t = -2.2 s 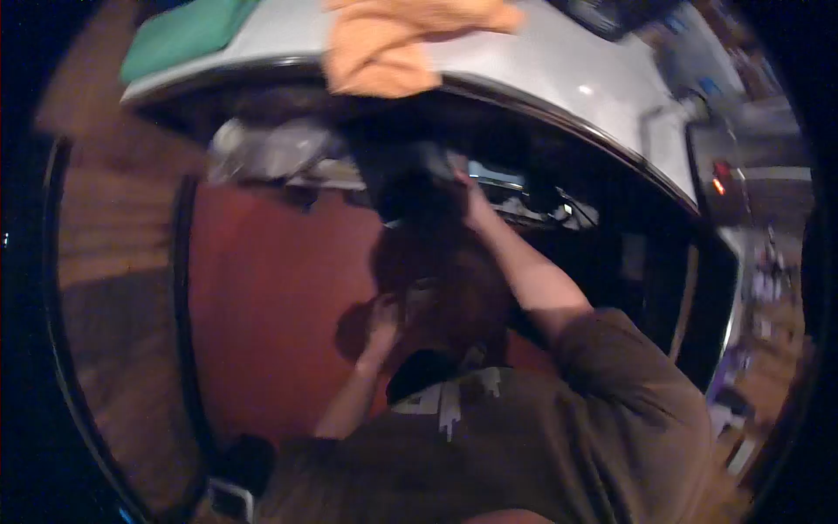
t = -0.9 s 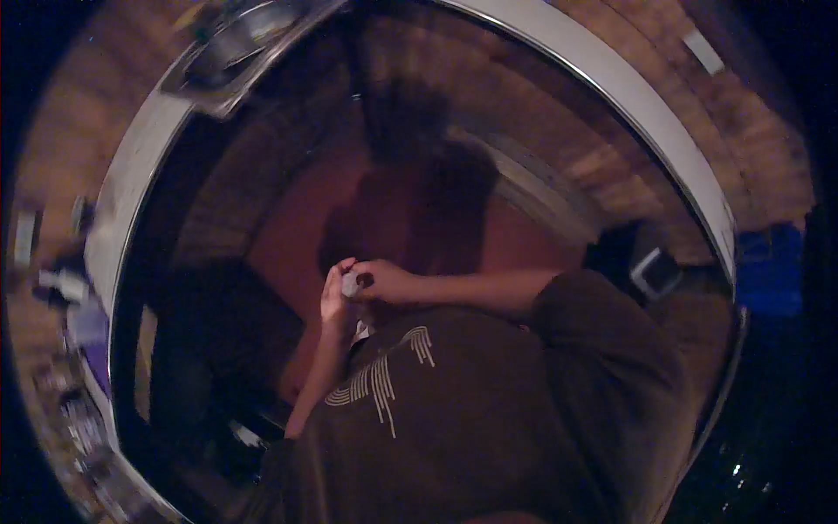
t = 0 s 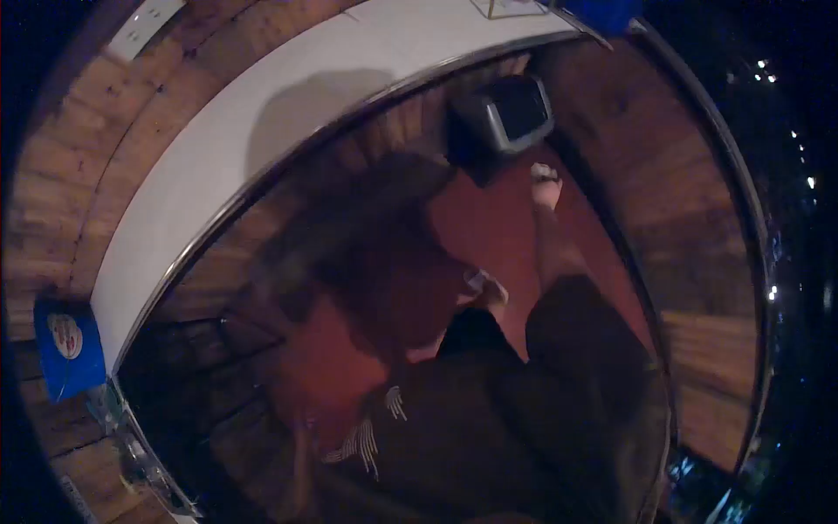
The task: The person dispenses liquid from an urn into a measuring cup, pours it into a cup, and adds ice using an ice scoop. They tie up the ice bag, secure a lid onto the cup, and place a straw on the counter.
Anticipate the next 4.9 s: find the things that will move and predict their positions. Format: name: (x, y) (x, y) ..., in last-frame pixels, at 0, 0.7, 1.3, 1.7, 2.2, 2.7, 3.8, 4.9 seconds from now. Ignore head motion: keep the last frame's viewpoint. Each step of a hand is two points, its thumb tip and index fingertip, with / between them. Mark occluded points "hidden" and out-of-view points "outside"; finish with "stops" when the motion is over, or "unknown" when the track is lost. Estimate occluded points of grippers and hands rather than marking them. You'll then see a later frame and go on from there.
dark rectangular container: hidden hidden (549, 520) (549, 520) (542, 520) outside hidden hidden
small crumpled white wrapper: (543, 172) (491, 111) hidden hidden hidden hidden hidden hidden
left hand: (310, 416)/(307, 409) (389, 405)/(389, 406) (519, 459)/(521, 455) (542, 506)/(538, 501) (560, 514)/(565, 505) (550, 521)/(553, 519) (571, 519)/(569, 516) (567, 511)/(570, 507)
right hand: (529, 179)/(533, 173) (471, 126)/(474, 122) (378, 374)/(372, 368) (421, 508)/(422, 508) outside outside (549, 518)/(546, 519) (555, 509)/(556, 508)

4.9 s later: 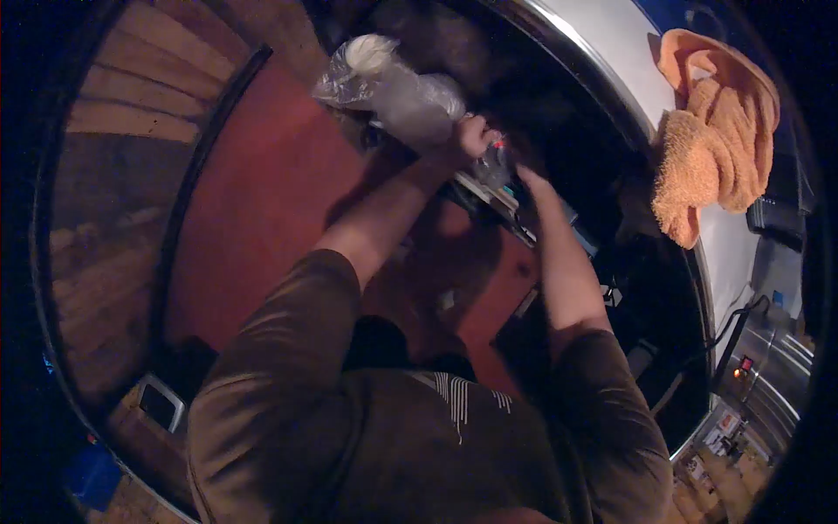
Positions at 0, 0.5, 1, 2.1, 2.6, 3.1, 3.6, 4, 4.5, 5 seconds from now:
clear plastic sleeve of lids with red mark: (494, 157) (497, 158) (506, 179) (491, 151) (541, 175) hidden hidden hidden hidden hidden
clear flat cup lid: hidden hidden hidden hidden (547, 190) (641, 453) outside outside outside outside
left hand: (496, 139)/(485, 135) (496, 131)/(495, 131) (485, 160)/(483, 147) (481, 166)/(480, 144) (543, 216)/(557, 153) (608, 464)/(667, 444) outside outside outside outside
right hand: (511, 144)/(511, 138) (517, 145)/(512, 136) (527, 152)/(525, 137) (511, 138)/(518, 131) (558, 195)/(571, 192) (640, 471)/(640, 462) outside outside outside outside

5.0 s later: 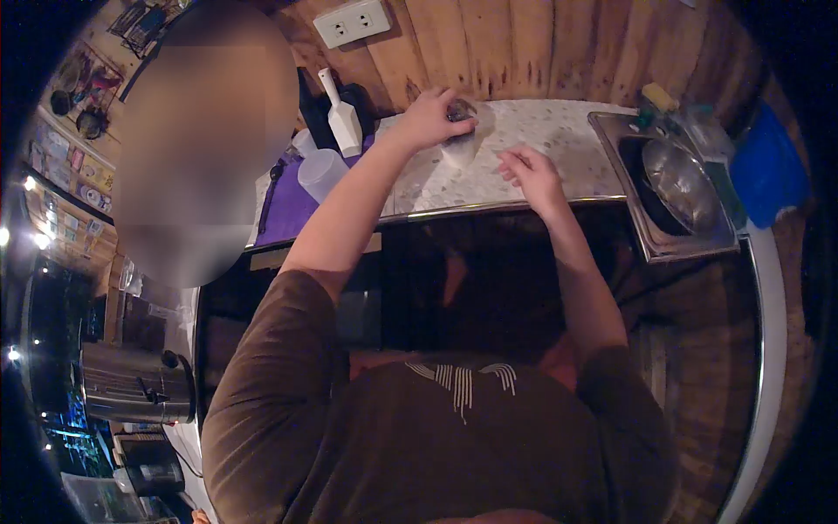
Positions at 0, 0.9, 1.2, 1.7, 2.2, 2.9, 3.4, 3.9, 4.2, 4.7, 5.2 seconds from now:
clear flat cup lid: (458, 113) (320, 403) (303, 456) (265, 501) hidden hidden hidden hidden hidden hidden hidden
left hand: (474, 126)/(463, 89) (333, 419)/(296, 393) (309, 470)/(275, 457) (278, 522)/(279, 522) (286, 522)/(286, 523) outside outside stops
right hand: (505, 156)/(503, 158) (325, 384)/(330, 383) (303, 445)/(303, 442) (266, 504)/(263, 498) (274, 512)/(270, 507) outside (276, 518)/(282, 511) outside outside outside outside

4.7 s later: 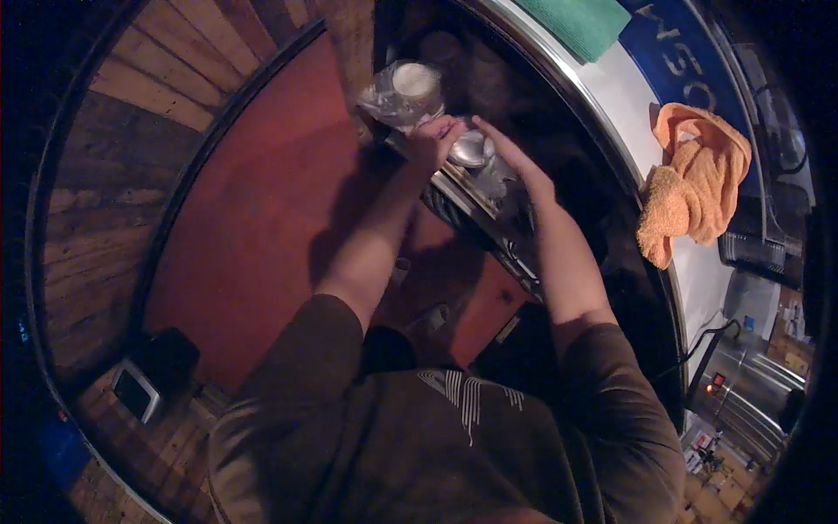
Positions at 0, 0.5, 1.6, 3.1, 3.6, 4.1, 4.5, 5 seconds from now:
clear plastic bag of dome lids: (471, 149) (469, 141) (461, 140) (453, 131) (458, 136) stops
clear dome cup lid: hidden hidden hidden (455, 148) (541, 232) (613, 516) outside outside
left hand: (460, 131)/(458, 132) (454, 152)/(452, 136) (473, 166)/(463, 161) (441, 142)/(437, 139) (498, 217)/(502, 199) (584, 508)/(620, 512) outside outside
right hand: (479, 126)/(470, 128) (489, 144)/(487, 133) (490, 161)/(496, 167) (467, 157)/(474, 143) (544, 253)/(540, 243) (593, 507)/(592, 501) outside outside

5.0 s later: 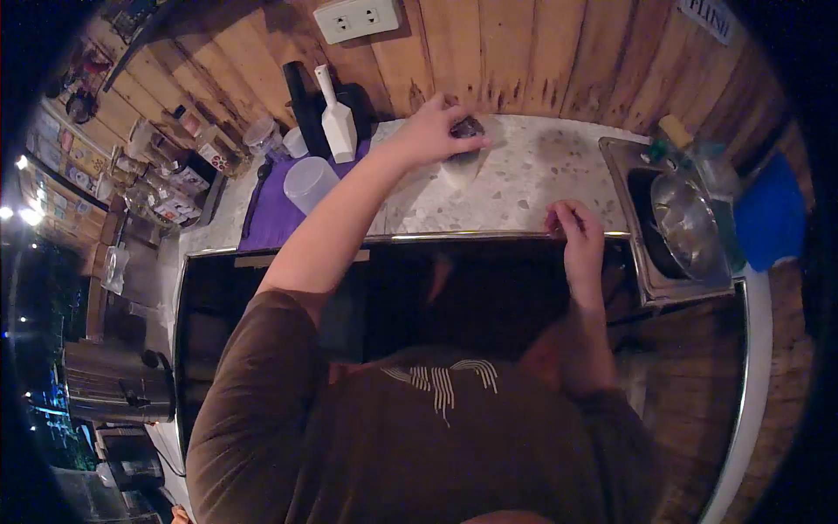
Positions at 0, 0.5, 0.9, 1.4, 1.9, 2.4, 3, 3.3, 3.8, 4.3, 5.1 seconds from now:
clear dome cup lid: (463, 130) (467, 132) (465, 132) (467, 130) (479, 130) (430, 163) stops
left hand: (485, 146)/(476, 107) (483, 148)/(479, 108) (481, 150)/(468, 105) (481, 150)/(450, 99) (482, 153)/(480, 117) (307, 384)/(294, 365) outside outside outside outside outside
right hand: (560, 205)/(549, 209) (492, 121)/(492, 119) (483, 119)/(484, 116) (474, 108)/(475, 108) (479, 123)/(477, 112) (312, 327)/(315, 325) (236, 487)/(238, 486) (220, 466)/(220, 460) stops

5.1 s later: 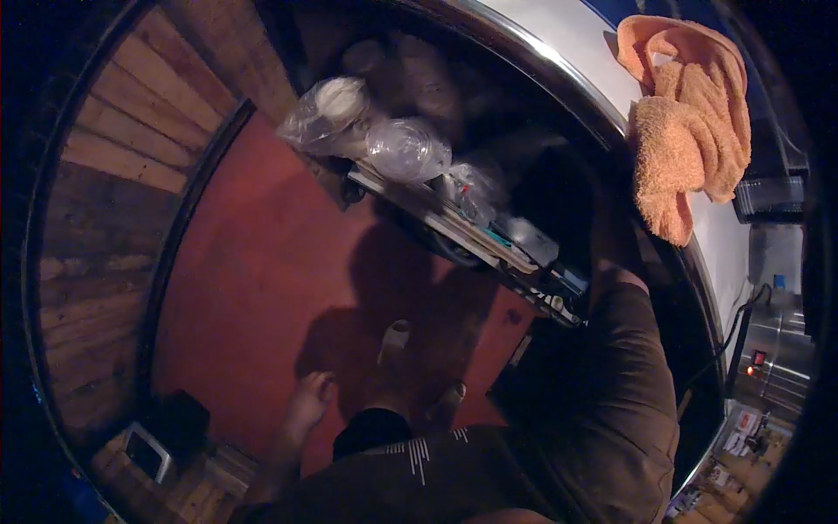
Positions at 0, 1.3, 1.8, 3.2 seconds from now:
white wrapped straw: hidden (623, 423) outside outside
orange towel: (685, 121) (685, 121) hidden outside
left hand: (331, 385)/(330, 377) (661, 327)/(706, 241) unknown
right hand: (597, 206)/(599, 204) (612, 422)/(617, 419) outside outside

